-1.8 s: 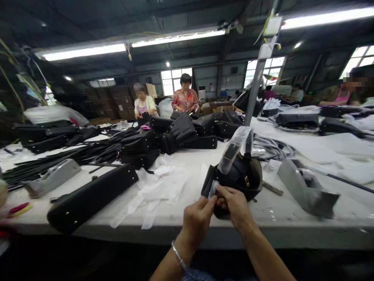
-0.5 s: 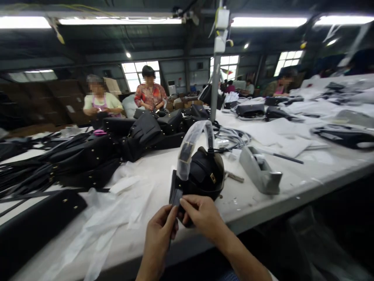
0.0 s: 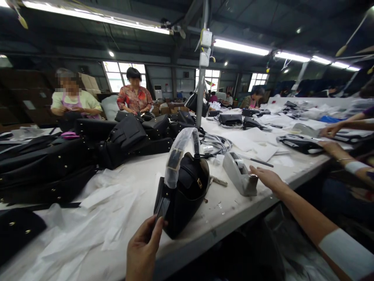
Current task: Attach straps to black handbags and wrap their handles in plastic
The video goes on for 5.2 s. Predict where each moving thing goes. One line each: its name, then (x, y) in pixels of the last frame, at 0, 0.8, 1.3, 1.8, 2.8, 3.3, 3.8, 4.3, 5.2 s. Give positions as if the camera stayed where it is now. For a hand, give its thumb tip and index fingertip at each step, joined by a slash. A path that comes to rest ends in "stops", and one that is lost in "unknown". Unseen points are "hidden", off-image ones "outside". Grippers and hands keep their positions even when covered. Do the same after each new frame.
black handbag with plastic-wrapped handle: (185, 191) (184, 190) (184, 187) (183, 187) (184, 186) (182, 190) (177, 197) (185, 183) (181, 191)
small translucent plastic sleeve: (162, 211) (162, 210) (162, 212) (159, 215) (162, 222) (161, 222) (169, 217) hidden hidden
piece of clear tape: hidden (254, 186) (170, 224) (161, 214) hidden hidden hidden hidden hidden
left hand: (165, 217)/(164, 217) (164, 217)/(164, 218) (164, 217)/(166, 216) (158, 223)/(162, 220) (159, 225)/(164, 237) (156, 227)/(161, 238) (169, 227)/(177, 232) (140, 218)/(137, 202) (162, 224)/(172, 230)
right hand: (249, 165)/(250, 172) (255, 185)/(255, 188) (171, 219)/(171, 231) (160, 210)/(164, 225) (152, 221)/(151, 220) (154, 238)/(150, 234) (186, 108)/(175, 125) (184, 89)/(190, 107) (165, 219)/(164, 221)

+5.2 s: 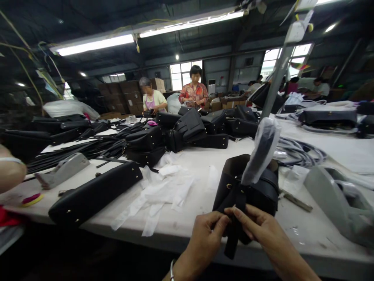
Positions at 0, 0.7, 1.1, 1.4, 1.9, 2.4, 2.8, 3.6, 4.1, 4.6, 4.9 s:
black handbag with plastic-wrapped handle: (248, 191) (255, 194) (256, 194) (254, 189) (256, 191) (257, 194) (257, 193) (257, 193) (255, 191) stops
small translucent plastic sleeve: (213, 177) (213, 175) (208, 165) (222, 208) (230, 210) (230, 221) (222, 232) (208, 260) (217, 247) (239, 222) (238, 220)
left hand: (226, 213)/(234, 224) (211, 171)/(208, 168) (209, 168)/(208, 170) (226, 212)/(227, 215) (235, 219)/(239, 214) (232, 204)/(233, 207) (227, 215)/(224, 220) (220, 253)/(215, 254) (226, 226)/(227, 233) (245, 199)/(245, 205) (233, 201)/(235, 206)
right hand: (232, 210)/(225, 211) (242, 217)/(234, 218) (243, 217)/(233, 212) (237, 218)/(225, 210) (237, 224)/(238, 243) (233, 224)/(243, 247) (239, 224)/(229, 224) (240, 213)/(233, 207) (236, 214)/(226, 209) (247, 208)/(241, 218) (241, 205)/(238, 216)

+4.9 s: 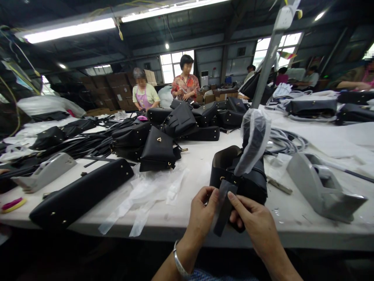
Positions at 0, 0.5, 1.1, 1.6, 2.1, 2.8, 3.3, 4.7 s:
black handbag with plastic-wrapped handle: (240, 178) (237, 181) (235, 182) (236, 182) (237, 186) (237, 185) (237, 186) (237, 181)
small translucent plastic sleeve: (223, 208) (223, 200) (226, 197) (221, 212) (222, 199) (223, 199) (225, 199) (229, 211)
piece of clear tape: hidden hidden hidden hidden hidden (353, 195) (281, 214) (229, 205)
left hand: (219, 190)/(222, 195) (223, 202)/(224, 202) (221, 215)/(228, 203) (218, 202)/(223, 210) (225, 203)/(224, 205) (228, 204)/(224, 205) (227, 204)/(226, 205) (229, 211)/(231, 227)
right hand: (226, 194)/(225, 203) (227, 191)/(225, 204) (223, 195)/(227, 214) (224, 194)/(219, 201) (345, 181)/(341, 174) (373, 188)/(358, 192) (287, 218)/(282, 224) (225, 209)/(217, 205)

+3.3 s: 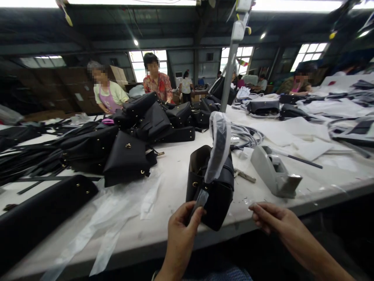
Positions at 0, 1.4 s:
small translucent plastic sleeve: (200, 202) (204, 214)
piece of clear tape: (248, 205) (204, 208)
left hand: (202, 208)/(202, 207) (203, 215)/(206, 232)
right hand: (252, 208)/(249, 214) (201, 212)/(194, 210)

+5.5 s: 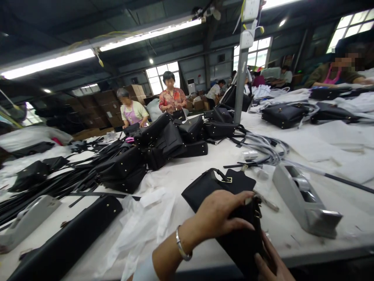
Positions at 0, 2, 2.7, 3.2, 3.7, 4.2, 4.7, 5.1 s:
black handbag with open flap and gold clasp: (228, 215) (221, 205) hidden hidden (212, 192) (219, 185) stops
long black strap in plastic sleeve: hidden hidden hidden hidden (247, 147) (249, 195) (230, 210) (217, 204)
left hand: (254, 229)/(250, 195) (172, 193)/(175, 192) unknown

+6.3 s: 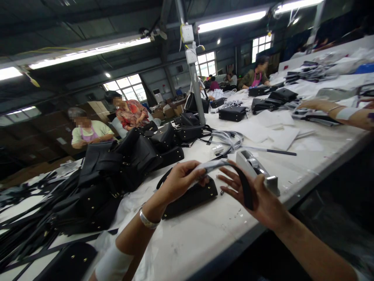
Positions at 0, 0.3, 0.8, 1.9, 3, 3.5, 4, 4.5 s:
long black strap in plastic sleeve: (199, 169) (190, 134) (178, 193) (183, 205) (178, 215) (183, 218) (184, 217) (182, 221)
left hand: (209, 169)/(207, 180) (186, 100)/(198, 103) (128, 164)/(133, 167) (192, 209)/(199, 205) (182, 221)/(191, 214) (185, 226)/(195, 218) (186, 225)/(195, 218) (189, 224)/(190, 228)
right hand: (257, 173)/(227, 163) (178, 198)/(175, 185) (227, 211)/(230, 220) (267, 216)/(253, 206) (260, 235)/(252, 220) (255, 246)/(250, 234) (258, 242)/(253, 230) (258, 227)/(262, 240)

